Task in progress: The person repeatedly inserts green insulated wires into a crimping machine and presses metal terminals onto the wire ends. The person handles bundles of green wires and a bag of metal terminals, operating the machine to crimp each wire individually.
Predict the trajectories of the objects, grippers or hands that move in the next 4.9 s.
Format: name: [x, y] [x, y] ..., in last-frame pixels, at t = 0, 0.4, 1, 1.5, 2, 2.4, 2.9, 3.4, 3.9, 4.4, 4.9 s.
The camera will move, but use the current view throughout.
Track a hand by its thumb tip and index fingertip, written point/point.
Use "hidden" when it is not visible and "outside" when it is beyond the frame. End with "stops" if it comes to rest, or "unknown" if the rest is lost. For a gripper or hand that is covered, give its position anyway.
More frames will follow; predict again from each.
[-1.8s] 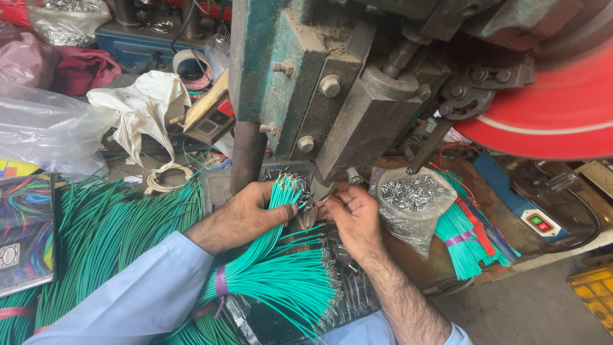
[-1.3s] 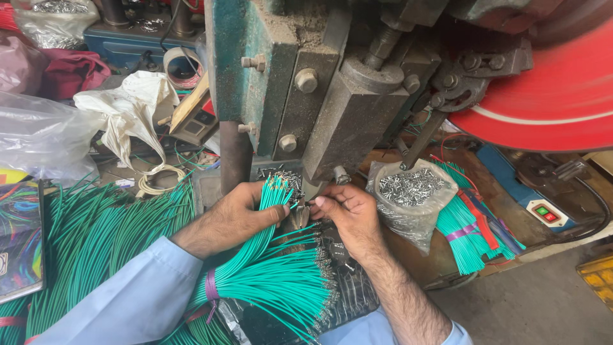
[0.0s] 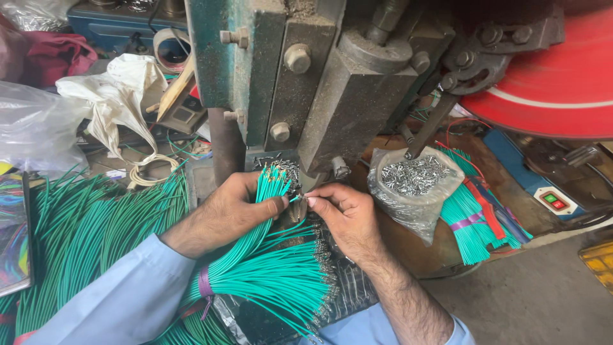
left hand: [285, 204]/[292, 204] [286, 200]/[292, 203] [290, 207]/[294, 206] [296, 205]/[295, 211] [290, 201]/[290, 203] [290, 202]/[293, 200] [286, 201]/[287, 202] [286, 202]/[291, 201] [285, 203]/[291, 202] [289, 208]/[294, 211] [295, 215]/[293, 215]
right hand: [312, 202]/[309, 195] [313, 199]/[310, 194] [318, 209]/[313, 201] [345, 238]/[344, 232] [345, 223]/[342, 218] [351, 222]/[349, 217] [318, 202]/[315, 191] [312, 198]/[308, 194] [313, 198]/[309, 195] [317, 198]/[312, 192] [337, 218]/[334, 211]

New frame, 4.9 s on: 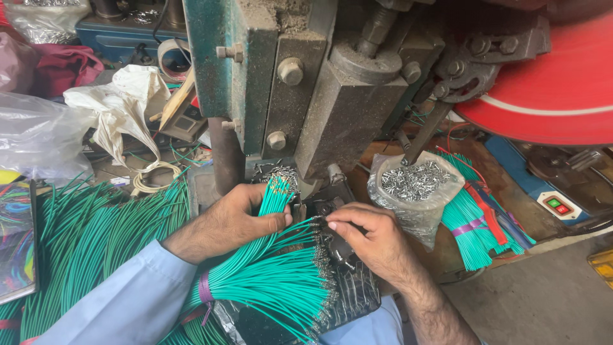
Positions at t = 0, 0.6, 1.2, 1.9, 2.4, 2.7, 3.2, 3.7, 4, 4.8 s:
left hand: [291, 223]/[289, 222] [293, 223]/[289, 223] [287, 216]/[287, 225] [283, 210]/[281, 218] [280, 208]/[282, 211] [279, 210]/[282, 212] [277, 212]/[284, 211] [279, 213]/[284, 213] stops
right hand: [333, 226]/[331, 219] [335, 242]/[331, 236] [335, 218]/[331, 209] [319, 203]/[316, 197] [311, 202]/[308, 200] [310, 205]/[307, 201] [310, 205]/[307, 202] [310, 207]/[307, 203] [310, 209]/[306, 203] [308, 213]/[305, 204]

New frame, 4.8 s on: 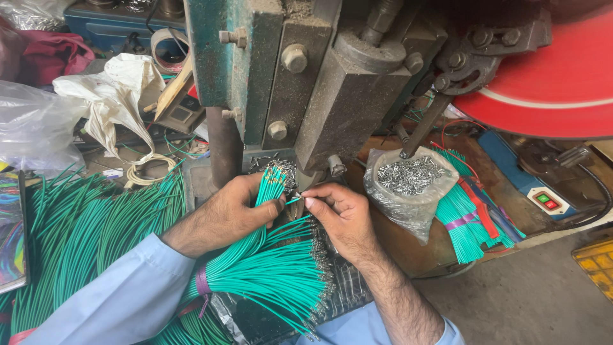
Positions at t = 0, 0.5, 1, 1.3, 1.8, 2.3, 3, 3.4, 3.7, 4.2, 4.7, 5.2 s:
bundle of green wires with purple band: [242, 275] [244, 278] [244, 281] [243, 281] [243, 280] [243, 281] [243, 286] stops
left hand: [280, 207]/[285, 205] [282, 208]/[287, 206] [283, 211]/[287, 208] [282, 211]/[286, 210] [283, 212]/[287, 209] [284, 211]/[290, 207] [282, 215]/[287, 213] stops
right hand: [309, 203]/[305, 194] [312, 206]/[308, 197] [312, 208]/[308, 198] [310, 209]/[307, 198] [310, 209]/[307, 198] [313, 206]/[308, 198] [314, 211]/[310, 202] stops

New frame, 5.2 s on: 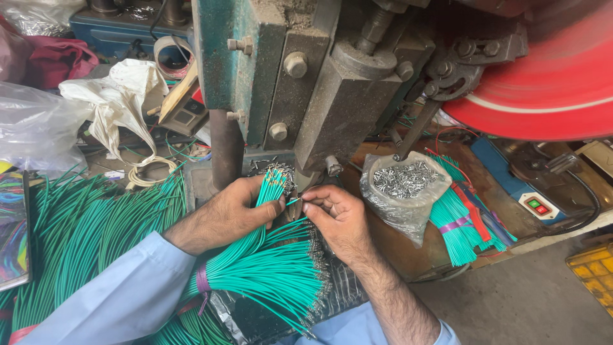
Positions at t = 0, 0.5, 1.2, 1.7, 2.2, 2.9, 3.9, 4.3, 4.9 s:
bundle of green wires with purple band: [242, 274] [242, 273] [252, 262] [251, 264] [248, 260] [251, 256] [248, 259] [254, 263] [251, 267]
left hand: [280, 207]/[284, 206] [280, 207]/[283, 208] [291, 196]/[290, 202] [288, 200]/[289, 204] [286, 195]/[288, 196] [282, 194]/[291, 188] [286, 196]/[289, 203] [293, 202]/[296, 206] [292, 205]/[294, 205]
right hand: [307, 208]/[304, 197] [306, 206]/[307, 195] [321, 199]/[315, 190] [311, 212]/[316, 206] [322, 187]/[314, 183] [311, 191]/[308, 187] [351, 219]/[344, 211] [353, 236]/[353, 231] [352, 231]/[350, 227]

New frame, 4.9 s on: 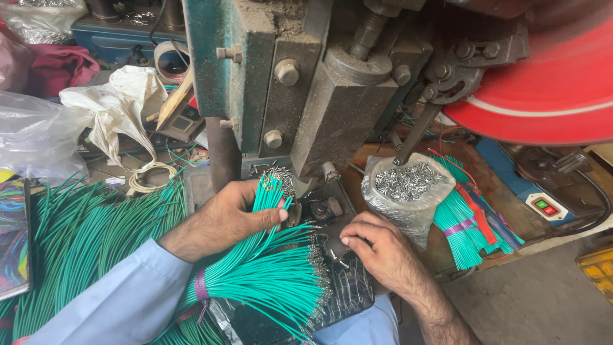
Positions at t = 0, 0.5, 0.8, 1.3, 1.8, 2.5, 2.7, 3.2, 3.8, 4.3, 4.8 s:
bundle of green wires with purple band: [241, 281] [241, 273] [239, 272] [239, 274] [242, 277] [252, 263] [251, 270] [254, 277] [246, 273] stops
left hand: [284, 216]/[287, 216] [281, 205]/[288, 203] [277, 204]/[285, 204] [279, 205]/[288, 203] [279, 209]/[290, 205] [284, 208]/[292, 199] [287, 215]/[288, 208] [294, 214]/[298, 211] [285, 207]/[290, 207] stops
right hand: [347, 241]/[345, 237] [320, 203]/[310, 197] [306, 203]/[302, 196] [305, 203]/[301, 198] [308, 205]/[304, 198] [320, 200]/[316, 191] [339, 213]/[334, 203] [359, 251]/[358, 245] [328, 202]/[319, 193] [310, 203]/[306, 200] [311, 203]/[306, 200]

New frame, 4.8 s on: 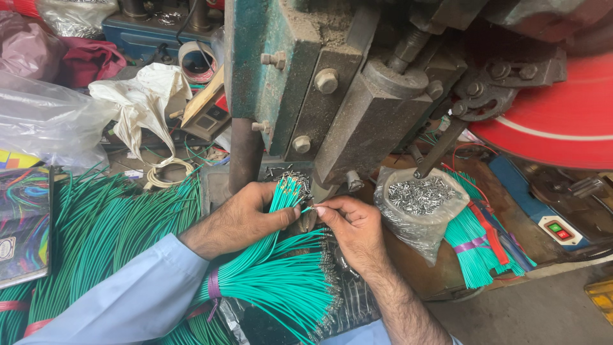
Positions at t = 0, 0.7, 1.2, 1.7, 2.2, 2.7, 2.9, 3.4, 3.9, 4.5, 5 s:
bundle of green wires with purple band: [253, 278] [253, 282] [248, 289] [247, 292] stops
left hand: [298, 215]/[303, 212] [298, 217]/[305, 213] [295, 226]/[301, 223] [293, 229]/[300, 225] [294, 229]/[301, 227] [291, 229]/[298, 226] [291, 232]/[300, 228] [289, 233]/[298, 227] [290, 232]/[298, 227] [291, 232]/[300, 227] [294, 228]/[299, 225]
right hand: [321, 211]/[316, 208] [321, 213]/[317, 209] [319, 221]/[314, 212] [318, 223]/[314, 214] [318, 223]/[314, 215] [317, 226]/[313, 216] [317, 227]/[314, 218] [318, 226]/[314, 217] [317, 226]/[314, 217] [318, 225]/[314, 216] [320, 218]/[315, 214]

